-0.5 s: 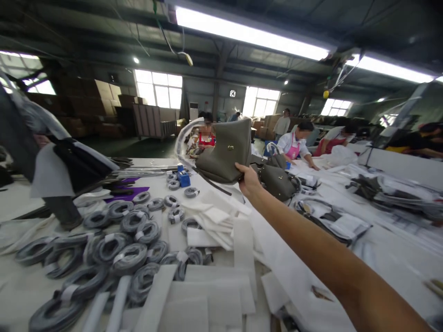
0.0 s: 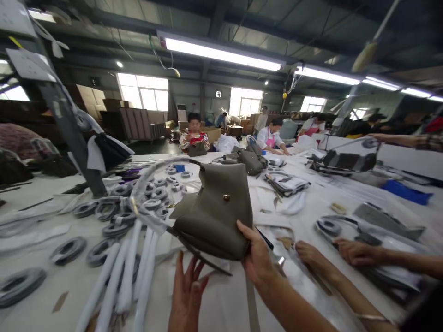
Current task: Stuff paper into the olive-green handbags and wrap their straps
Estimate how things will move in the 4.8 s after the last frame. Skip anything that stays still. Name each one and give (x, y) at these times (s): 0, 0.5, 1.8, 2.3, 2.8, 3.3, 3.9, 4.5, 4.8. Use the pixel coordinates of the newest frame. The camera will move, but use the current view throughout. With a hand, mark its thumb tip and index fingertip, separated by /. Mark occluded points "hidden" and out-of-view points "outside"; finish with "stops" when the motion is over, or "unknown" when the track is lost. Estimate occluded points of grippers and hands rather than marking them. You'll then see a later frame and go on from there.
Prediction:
olive-green handbag with gold clasp: (216, 210) outside outside outside outside outside outside outside outside
white tissue paper sheet: hidden hidden hidden hidden hidden hidden hidden (246, 199) (243, 213)
left hand: (191, 277)/(180, 254) outside outside outside outside outside outside unknown
right hand: (237, 221)/(235, 212) outside outside outside outside outside (232, 282)/(226, 275) (244, 206)/(242, 197) (246, 222)/(238, 208)

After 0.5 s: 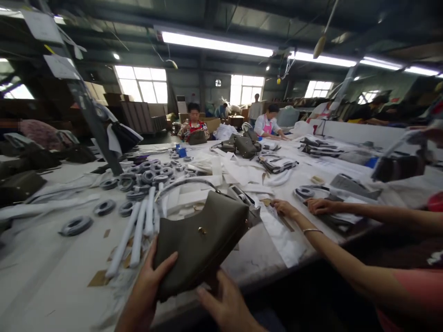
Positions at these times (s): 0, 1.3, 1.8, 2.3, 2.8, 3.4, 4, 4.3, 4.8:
olive-green handbag with gold clasp: (199, 242) (211, 279) (200, 270) (203, 267) (203, 271) (201, 262) stops
white tissue paper sheet: hidden hidden hidden hidden hidden hidden (237, 172) (232, 177) (199, 247)
left hand: (175, 247)/(163, 233) (185, 300)/(187, 260) (186, 306)/(187, 267) (188, 304)/(194, 261) (194, 310)/(203, 281) (197, 287)/(207, 276) unknown
right hand: (199, 292)/(195, 266) (183, 239)/(180, 245) (199, 262)/(206, 264) (226, 284)/(211, 262) (228, 293)/(214, 274) (220, 214)/(217, 212) (235, 177)/(234, 171) (233, 183)/(228, 173) (213, 283)/(209, 265)

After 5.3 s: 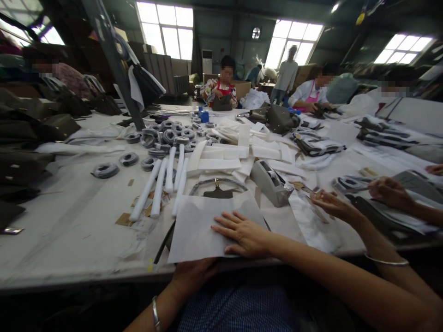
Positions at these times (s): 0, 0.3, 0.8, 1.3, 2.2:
left hand: (216, 261)/(221, 247) (212, 265)/(220, 251) (216, 242)/(218, 222) (214, 244)/(218, 224) (215, 247)/(221, 232)
right hand: (226, 254)/(213, 228) (225, 252)/(213, 228) (227, 253)/(216, 226) (229, 249)/(223, 234) (231, 244)/(222, 234)

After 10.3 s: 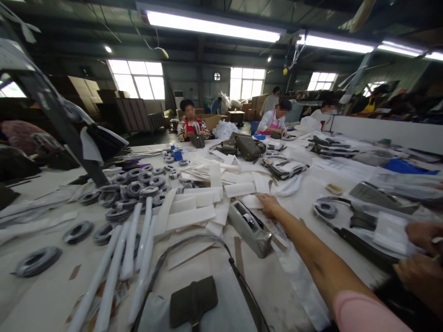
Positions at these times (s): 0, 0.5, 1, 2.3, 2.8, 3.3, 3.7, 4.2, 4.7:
olive-green handbag with gold clasp: (196, 312) (196, 312) (196, 312) (196, 312) (196, 312) (196, 312) (196, 312) (195, 329) (193, 331)
white tissue paper sheet: (208, 318) (208, 318) (208, 318) (208, 318) (208, 318) (208, 318) (208, 318) (194, 320) (191, 322)
flat white foam pad: (262, 186) (238, 230) outside outside outside outside (201, 323) (196, 329) (196, 327)
white foam tube: (144, 267) (144, 267) (144, 267) (144, 267) (144, 267) (148, 258) (153, 244) outside outside

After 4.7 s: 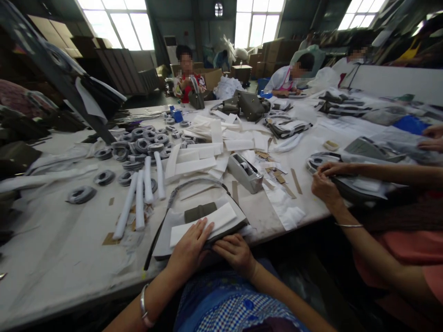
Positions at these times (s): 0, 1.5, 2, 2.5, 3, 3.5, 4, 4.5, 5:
olive-green handbag with gold clasp: (202, 227) hidden hidden (201, 224) (200, 220) (194, 221) (192, 220) stops
white tissue paper sheet: (201, 231) hidden hidden (203, 229) (193, 226) (181, 226) (179, 225) stops
flat white foam pad: (204, 225) hidden hidden (207, 226) (194, 226) (188, 219) (186, 218) stops
white foam tube: (239, 234) hidden hidden hidden (242, 220) (223, 213) stops

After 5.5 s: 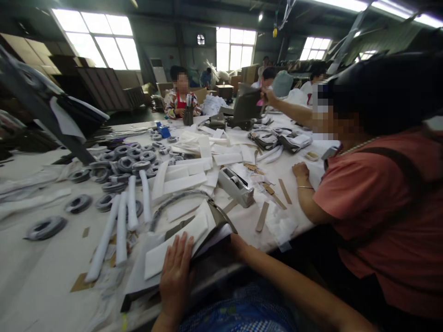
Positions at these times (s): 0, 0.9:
olive-green handbag with gold clasp: (181, 245) (185, 258)
white tissue paper sheet: (173, 253) (184, 267)
flat white foam pad: (177, 246) (185, 260)
left hand: (189, 259)/(191, 239) (198, 278)/(205, 258)
right hand: (217, 241)/(217, 243) (198, 215)/(203, 211)

